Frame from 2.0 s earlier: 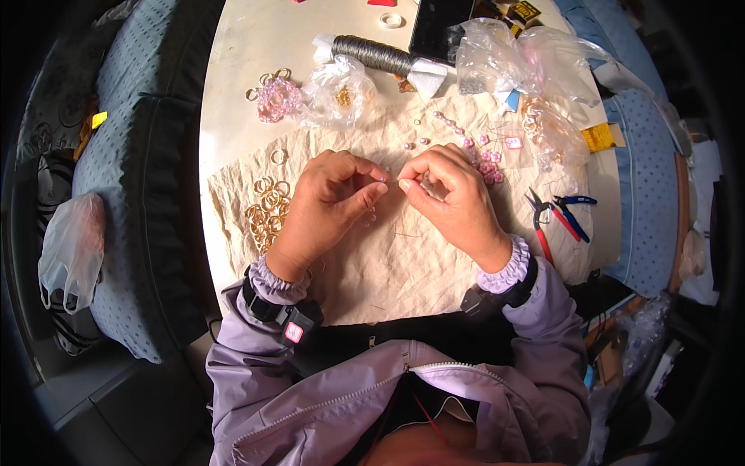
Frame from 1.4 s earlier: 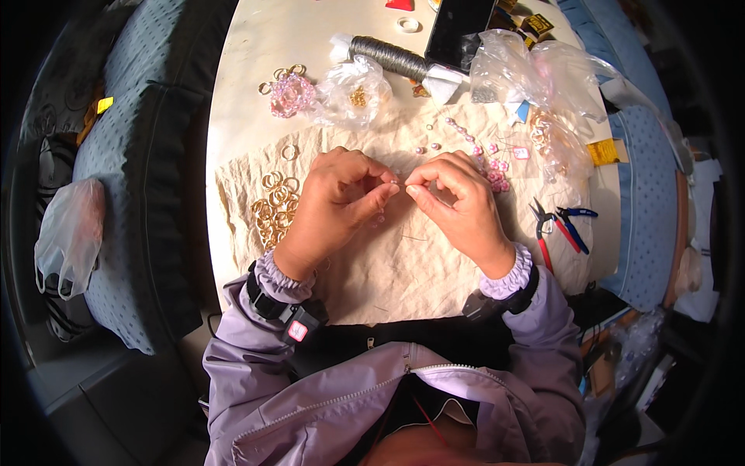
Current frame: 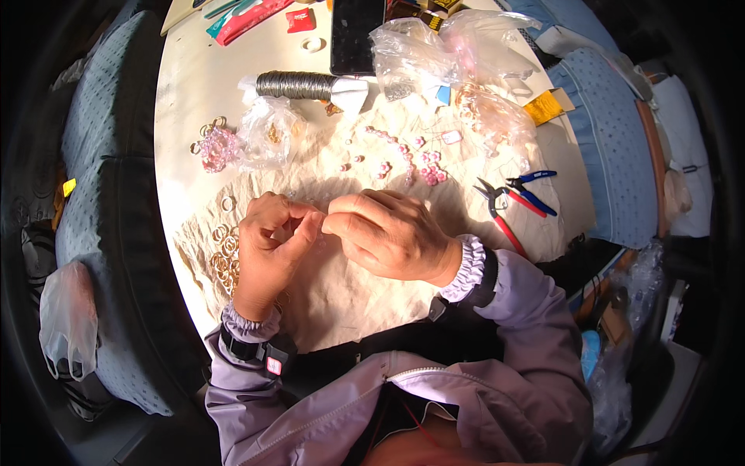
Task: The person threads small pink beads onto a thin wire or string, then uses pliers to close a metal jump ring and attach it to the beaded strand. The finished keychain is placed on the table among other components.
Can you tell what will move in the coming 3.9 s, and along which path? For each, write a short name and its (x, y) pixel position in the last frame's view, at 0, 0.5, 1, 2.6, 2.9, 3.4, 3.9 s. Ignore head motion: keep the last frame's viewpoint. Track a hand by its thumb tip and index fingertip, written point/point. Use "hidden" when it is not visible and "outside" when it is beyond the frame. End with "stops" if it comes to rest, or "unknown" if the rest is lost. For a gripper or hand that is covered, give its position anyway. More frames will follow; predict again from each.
left hand: (316, 218)/(314, 220) (320, 231)/(317, 226) (291, 205)/(293, 201) (307, 232)/(300, 208) (309, 231)/(306, 207) (315, 229)/(311, 209) (317, 229)/(311, 211)
right hand: (347, 229)/(331, 221) (341, 228)/(335, 218) (351, 213)/(353, 208) (353, 219)/(352, 213) (352, 217)/(351, 212) (352, 213)/(351, 208) (349, 208)/(348, 205)

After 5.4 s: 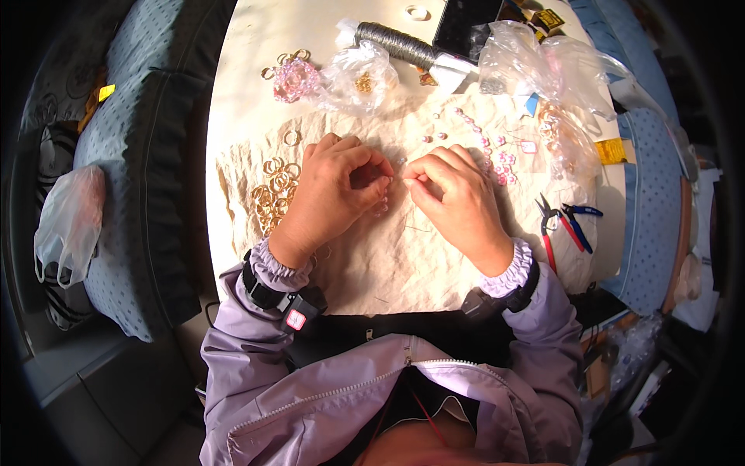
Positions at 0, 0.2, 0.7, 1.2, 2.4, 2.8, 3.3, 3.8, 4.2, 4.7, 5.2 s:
left hand: (383, 184)/(382, 172) (391, 182)/(387, 174) (382, 181)/(377, 181) (370, 183)/(363, 181) (352, 148)/(355, 145) (370, 159)/(379, 149) (381, 162)/(387, 153) (387, 176)/(385, 168) (374, 172)/(373, 169) (368, 174)/(365, 172) (365, 195)/(365, 191)
right hand: (412, 181)/(417, 179) (411, 178)/(417, 176) (405, 186)/(407, 171) (389, 232)/(385, 224) (431, 173)/(436, 170) (430, 171)/(434, 168) (421, 167)/(427, 166) (402, 180)/(410, 170) (422, 181)/(421, 165) (402, 202)/(397, 185) (405, 212)/(398, 195)

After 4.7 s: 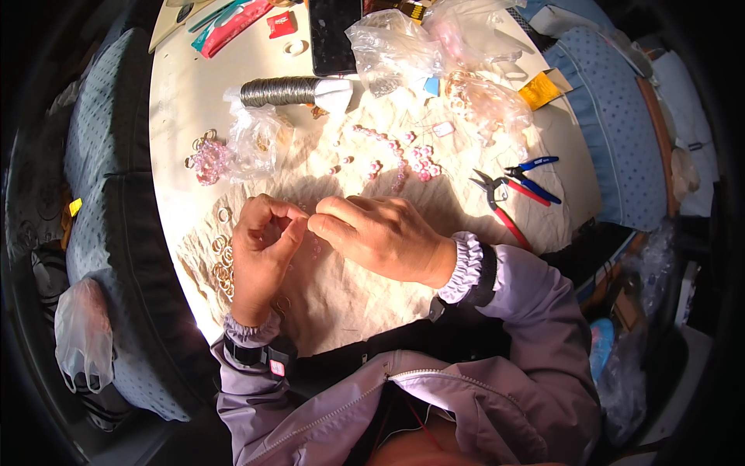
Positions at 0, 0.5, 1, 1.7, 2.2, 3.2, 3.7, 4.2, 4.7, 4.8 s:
left hand: (300, 221)/(296, 220) (308, 239)/(305, 236) (310, 232)/(305, 231) (271, 204)/(274, 201) (299, 223)/(296, 214) (296, 224)/(299, 219) (288, 224)/(294, 216) (297, 230)/(290, 219) (302, 236)/(294, 226) (303, 237)/(294, 227)
right hand: (336, 236)/(323, 224) (344, 242)/(330, 230) (332, 233)/(329, 224) (344, 225)/(344, 221) (342, 221)/(343, 218) (338, 220)/(338, 216) (342, 218)/(343, 214) (349, 234)/(350, 230) (352, 241)/(355, 237) (352, 240)/(355, 237)

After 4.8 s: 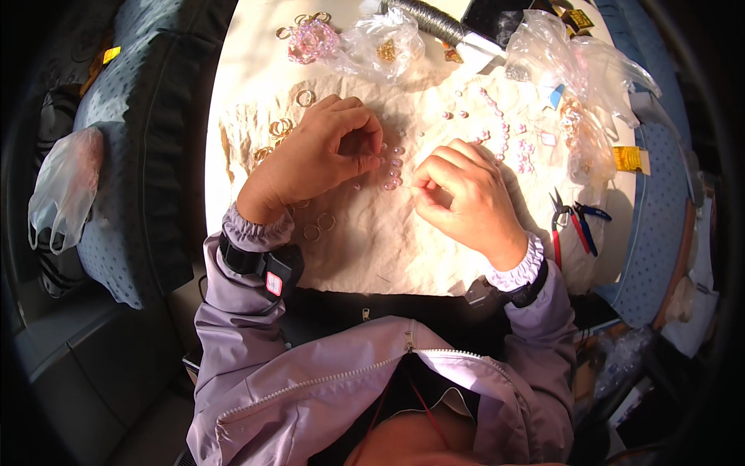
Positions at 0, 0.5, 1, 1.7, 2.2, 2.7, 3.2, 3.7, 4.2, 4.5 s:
translucent pink bead: (383, 147) (386, 170) (394, 168) (436, 168) (465, 169) (465, 169) hidden hidden hidden hidden
left hand: (374, 163)/(372, 149) (379, 174)/(378, 162) (389, 176)/(386, 162) (391, 173)/(384, 166) (379, 175)/(377, 167) (383, 178)/(382, 168) (395, 175)/(389, 169) (394, 149)/(393, 144) (367, 123)/(371, 120) (372, 125)/(375, 122)
right hand: (424, 190)/(433, 188) (419, 182)/(425, 181) (414, 174)/(421, 169) (436, 167)/(441, 157) (532, 144)/(519, 122) (493, 144)/(491, 126) (469, 164)/(471, 147) (428, 167)/(436, 164) (444, 154)/(449, 152) (446, 151)/(453, 148)

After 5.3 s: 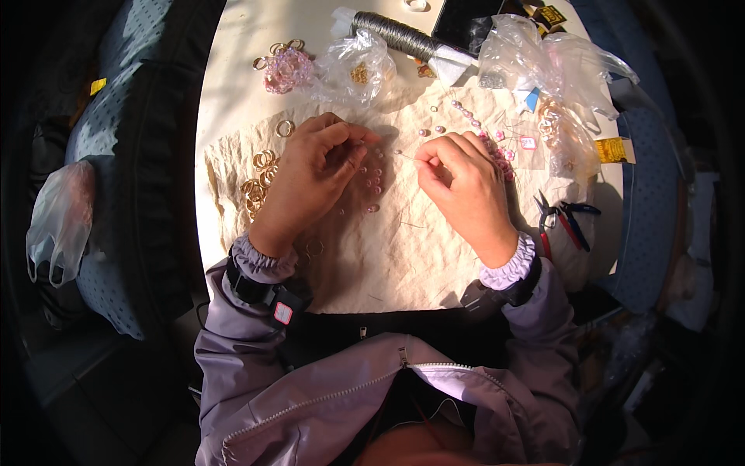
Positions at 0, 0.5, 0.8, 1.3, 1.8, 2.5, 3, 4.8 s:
left hand: (363, 149)/(371, 141) (373, 156)/(382, 146) (376, 157)/(380, 147) (377, 158)/(376, 149) (376, 157)/(375, 148) (357, 152)/(363, 133) (353, 154)/(365, 135) (386, 167)/(382, 165)

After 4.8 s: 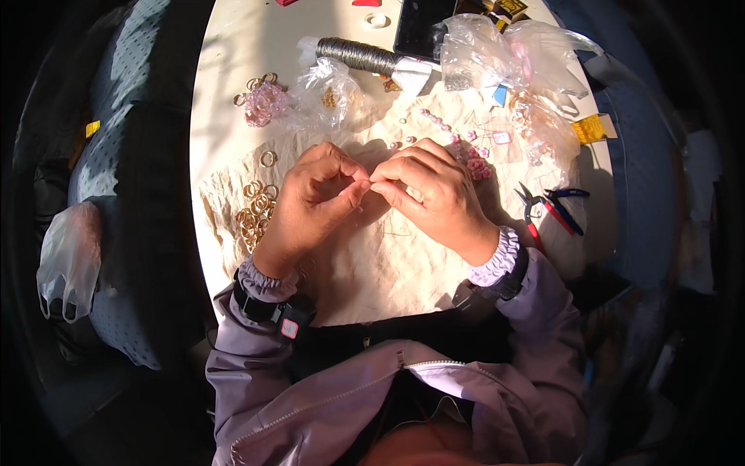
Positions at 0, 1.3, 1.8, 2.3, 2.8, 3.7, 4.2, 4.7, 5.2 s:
thin string threaded with pink beads: (447, 129) (454, 146) (445, 130) (447, 130) (446, 129) (447, 131) (448, 130) (445, 128) (451, 145)
translucent pink bead: hidden hidden hidden (362, 189) (362, 183) (364, 184) (373, 190) (378, 182) (421, 185)
left hand: (365, 183)/(361, 182) (350, 186)/(347, 185) (365, 187)/(360, 188) (323, 157)/(321, 156) (358, 185)/(359, 178) (357, 188)/(358, 180) (362, 189)/(362, 182) (365, 187)/(363, 181) (348, 184)/(347, 186)
right hand: (379, 189)/(385, 181) (459, 159)/(434, 126) (386, 193)/(391, 181) (395, 193)/(398, 191) (391, 192)/(396, 191) (391, 190)/(398, 189) (391, 187)/(400, 186) (380, 187)/(389, 176) (465, 132)/(455, 123)

